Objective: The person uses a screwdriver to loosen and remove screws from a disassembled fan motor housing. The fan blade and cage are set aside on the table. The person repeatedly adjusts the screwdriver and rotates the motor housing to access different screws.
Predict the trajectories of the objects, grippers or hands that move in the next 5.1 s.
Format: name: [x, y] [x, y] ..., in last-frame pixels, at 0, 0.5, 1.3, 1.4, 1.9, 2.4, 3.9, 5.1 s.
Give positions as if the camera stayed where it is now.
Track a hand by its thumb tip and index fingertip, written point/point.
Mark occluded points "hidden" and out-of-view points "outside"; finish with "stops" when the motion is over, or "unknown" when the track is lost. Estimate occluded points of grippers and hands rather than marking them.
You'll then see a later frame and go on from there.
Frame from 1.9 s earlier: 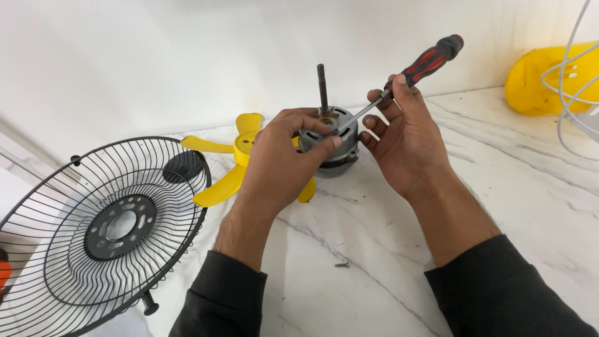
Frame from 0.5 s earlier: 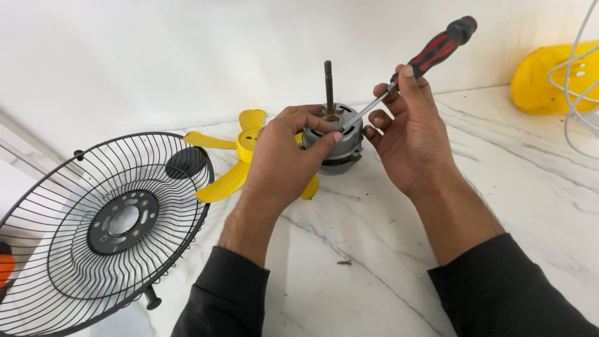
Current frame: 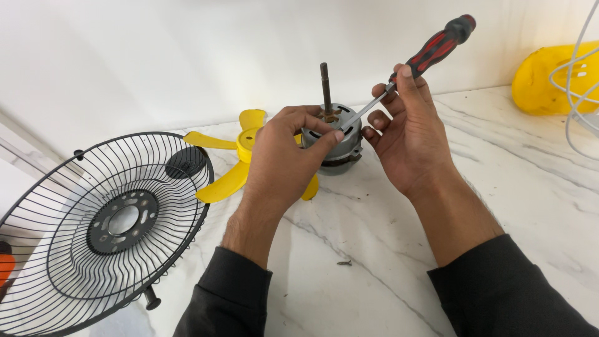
red and black screwdriver: [408, 72] [407, 74] [407, 70] [407, 71] [405, 72] [409, 68] [414, 65] [387, 90]
right hand: [406, 67]/[395, 73] [406, 67]/[394, 73] [405, 64]/[393, 73] [404, 65]/[395, 76] [401, 66]/[391, 75] [406, 64]/[395, 71] [409, 66]/[395, 70] [383, 84]/[374, 98]

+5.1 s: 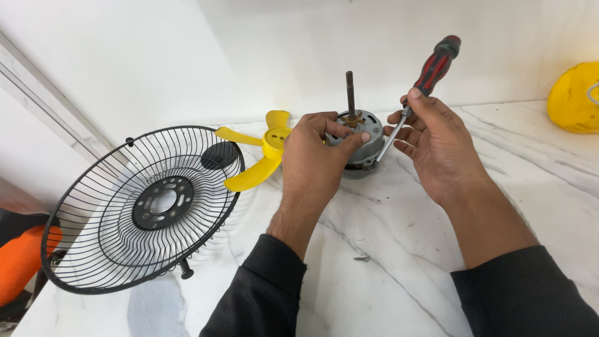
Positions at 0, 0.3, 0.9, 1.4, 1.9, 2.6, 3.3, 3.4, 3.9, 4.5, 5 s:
red and black screwdriver: [418, 96] [423, 93] [422, 95] [420, 97] [420, 98] [432, 91] [463, 64] [466, 57] [441, 42] [414, 41] [403, 39]
small silver screw: [354, 132] [356, 134] [353, 132] [355, 133] [351, 136] [354, 125] [369, 197] stops
left hand: [365, 138]/[349, 142] [358, 141]/[352, 132] [361, 139]/[347, 138] [361, 139]/[349, 138] [359, 142]/[351, 135] [356, 139]/[354, 125] [375, 149]/[364, 137] [376, 142]/[367, 134] [373, 142]/[369, 134] [369, 138]/[373, 127] [367, 133]/[368, 132]
right hand: [415, 91]/[405, 104] [424, 88]/[415, 101] [418, 91]/[412, 102] [416, 93]/[409, 104] [414, 93]/[409, 105] [428, 83]/[426, 98] [455, 57]/[445, 72] [456, 51]/[445, 67] [428, 42]/[422, 47] [402, 46]/[398, 38] [393, 52]/[407, 44]

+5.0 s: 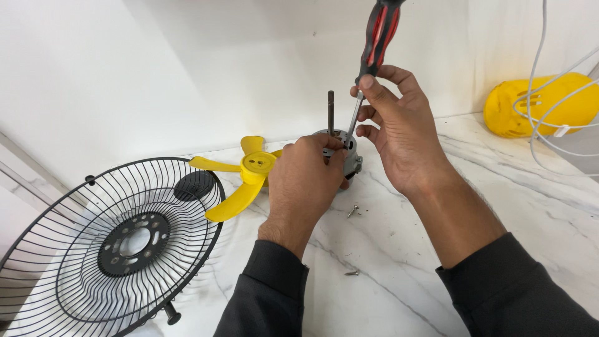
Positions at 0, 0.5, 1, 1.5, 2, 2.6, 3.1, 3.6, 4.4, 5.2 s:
red and black screwdriver: [369, 68] [365, 69] [361, 71] [363, 72] [354, 74] [384, 92] [379, 108] [374, 113] [374, 118] [373, 122]
left hand: [344, 151]/[343, 151] [347, 152]/[347, 152] [353, 153]/[342, 155] [349, 154]/[343, 150] [350, 155]/[343, 149] [339, 156]/[337, 153] [344, 160]/[332, 159] [328, 157]/[329, 151] [327, 155]/[314, 158] [320, 154]/[316, 154]
right hand: [363, 80]/[371, 72] [361, 77]/[364, 77] [364, 74]/[360, 77] [370, 71]/[360, 74] [356, 77]/[353, 71] [393, 91]/[388, 96] [387, 102]/[380, 113] [383, 108]/[379, 115] [383, 112]/[377, 120] [382, 112]/[373, 125]

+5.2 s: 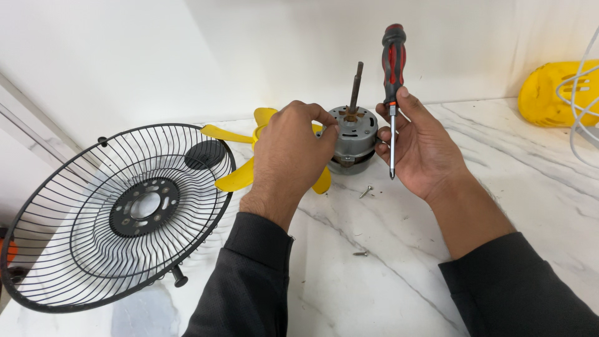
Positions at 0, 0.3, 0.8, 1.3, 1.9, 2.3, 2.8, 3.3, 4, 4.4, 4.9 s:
red and black screwdriver: [393, 99] [392, 100] [392, 101] [391, 101] [388, 102] [389, 105] [389, 105] [393, 105] [396, 106] [395, 105] [404, 89]
left hand: [333, 130]/[329, 131] [339, 123]/[329, 122] [335, 128]/[330, 126] [331, 129]/[330, 129] [331, 123]/[323, 128] [331, 127]/[331, 123] [335, 127]/[325, 131] [340, 127]/[327, 131] [332, 135]/[334, 130] [349, 140]/[334, 137] [345, 143]/[342, 137]
right hand: [404, 89]/[394, 103] [404, 89]/[393, 103] [403, 92]/[393, 102] [402, 91]/[393, 102] [399, 93]/[389, 105] [401, 92]/[389, 109] [400, 93]/[388, 107] [404, 93]/[391, 105] [408, 94]/[397, 107] [407, 93]/[396, 107] [414, 83]/[407, 90]

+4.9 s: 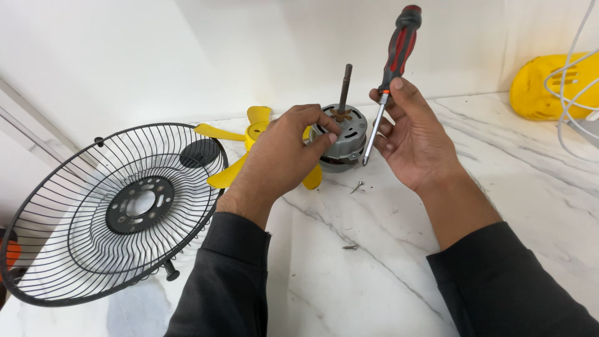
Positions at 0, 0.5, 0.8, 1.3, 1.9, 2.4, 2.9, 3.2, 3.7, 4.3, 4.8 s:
red and black screwdriver: [388, 84] [378, 59] [377, 27] [372, 34] [374, 32] [375, 31] [367, 36] stops
left hand: [331, 140]/[329, 133] [340, 138]/[331, 129] [350, 137]/[338, 132] [353, 143]/[346, 124] [351, 137]/[345, 120] [350, 135]/[344, 121] [348, 125]/[345, 121] [353, 126]/[343, 126] [354, 132]/[342, 132] [355, 133]/[345, 130] [354, 133]/[347, 128]
right hand: [397, 78]/[392, 85] [379, 54]/[384, 45] [376, 31]/[379, 22] [375, 35]/[373, 30] [377, 33]/[374, 27] [381, 31]/[375, 28] [370, 37]/[363, 35] [361, 42]/[354, 40] [368, 39]/[363, 45] [365, 39]/[365, 40] [376, 37]/[371, 36]

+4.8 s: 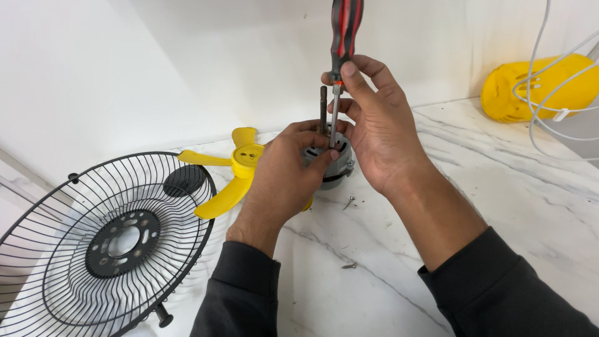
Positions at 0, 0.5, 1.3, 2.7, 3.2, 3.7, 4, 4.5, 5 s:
red and black screwdriver: [341, 67] [350, 72] [340, 69] [380, 110] [387, 110] [395, 106] [392, 107] [400, 106] [397, 107]
right hand: [347, 66]/[343, 62] [348, 67]/[342, 64] [352, 60]/[340, 66] [375, 87]/[354, 103] [393, 93]/[368, 99] [398, 90]/[376, 99] [392, 91]/[372, 100] stops

